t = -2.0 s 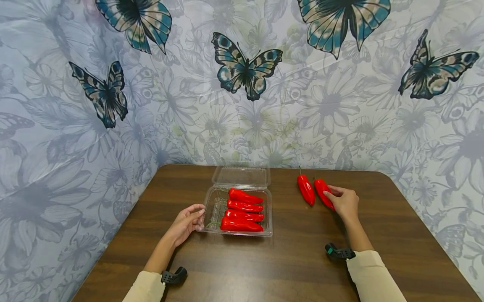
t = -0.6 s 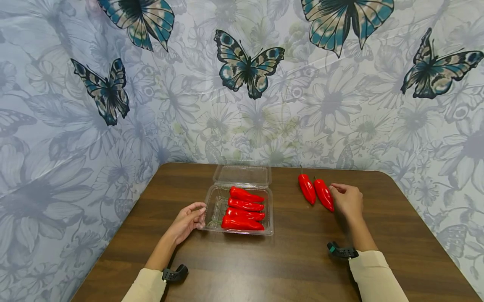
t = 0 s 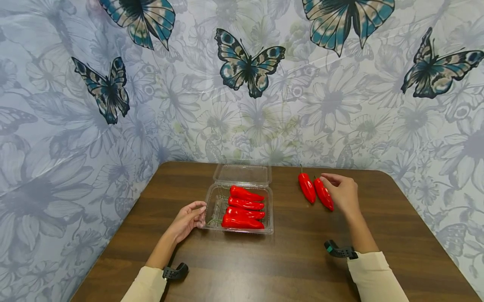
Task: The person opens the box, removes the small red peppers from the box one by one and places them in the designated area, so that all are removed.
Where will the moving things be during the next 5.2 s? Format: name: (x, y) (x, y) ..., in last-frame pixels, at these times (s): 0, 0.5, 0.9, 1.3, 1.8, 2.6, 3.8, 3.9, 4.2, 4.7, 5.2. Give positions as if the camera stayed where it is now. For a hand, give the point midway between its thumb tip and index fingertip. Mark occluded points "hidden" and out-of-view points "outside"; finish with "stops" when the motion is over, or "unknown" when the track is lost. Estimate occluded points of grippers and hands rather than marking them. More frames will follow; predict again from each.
small red pepper: (241, 222) (241, 222) (241, 222) (241, 222) (240, 221) (240, 220) (271, 196) (277, 193) (289, 187) (311, 180) (327, 180)
right hand: (323, 177) (297, 180) (265, 201) (238, 221) (235, 223) (234, 221) (269, 194) (275, 190) (288, 182) (311, 174) (329, 172)

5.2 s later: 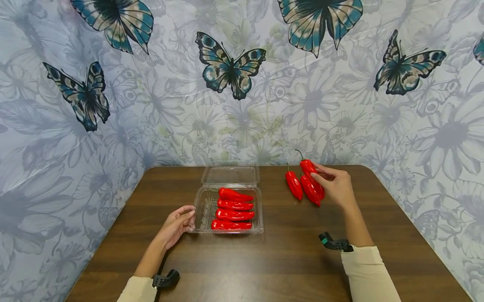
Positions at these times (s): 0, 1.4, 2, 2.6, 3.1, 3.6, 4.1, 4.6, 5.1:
small red pepper: (312, 176) (331, 187) (331, 192) (329, 192) (328, 193) (325, 196) stops
right hand: (313, 169) (333, 178) (332, 185) (331, 185) (330, 187) (333, 184) (335, 173) (326, 168) (307, 171)

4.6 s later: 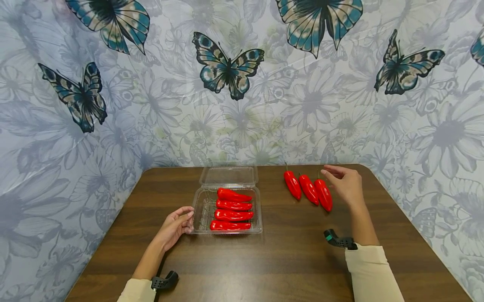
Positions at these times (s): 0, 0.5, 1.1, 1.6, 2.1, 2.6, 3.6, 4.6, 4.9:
right hand: (325, 169) (306, 171) (275, 183) (250, 191) (235, 197) (231, 198) stops

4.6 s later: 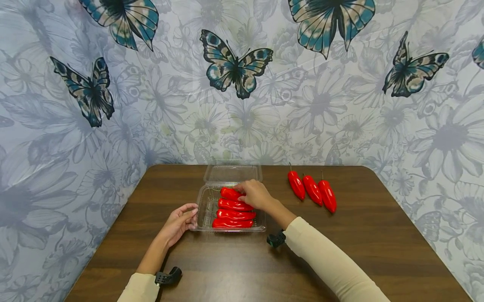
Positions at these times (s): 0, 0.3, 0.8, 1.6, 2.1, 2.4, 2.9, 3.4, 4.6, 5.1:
small red pepper: (235, 195) (235, 195) (234, 196) (233, 191) (244, 187) (254, 187) (276, 182) (296, 181) (330, 177) (340, 181)
right hand: (234, 195) (235, 196) (234, 196) (233, 191) (246, 188) (256, 188) (279, 183) (300, 181) (334, 174) (345, 177)

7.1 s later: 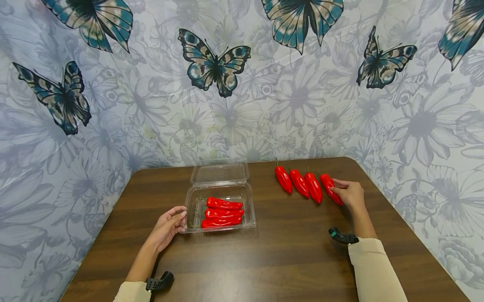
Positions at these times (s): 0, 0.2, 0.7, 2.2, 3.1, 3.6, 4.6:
right hand: (334, 185) (334, 185) (336, 185) (315, 167) (264, 189) (243, 200) (222, 201)

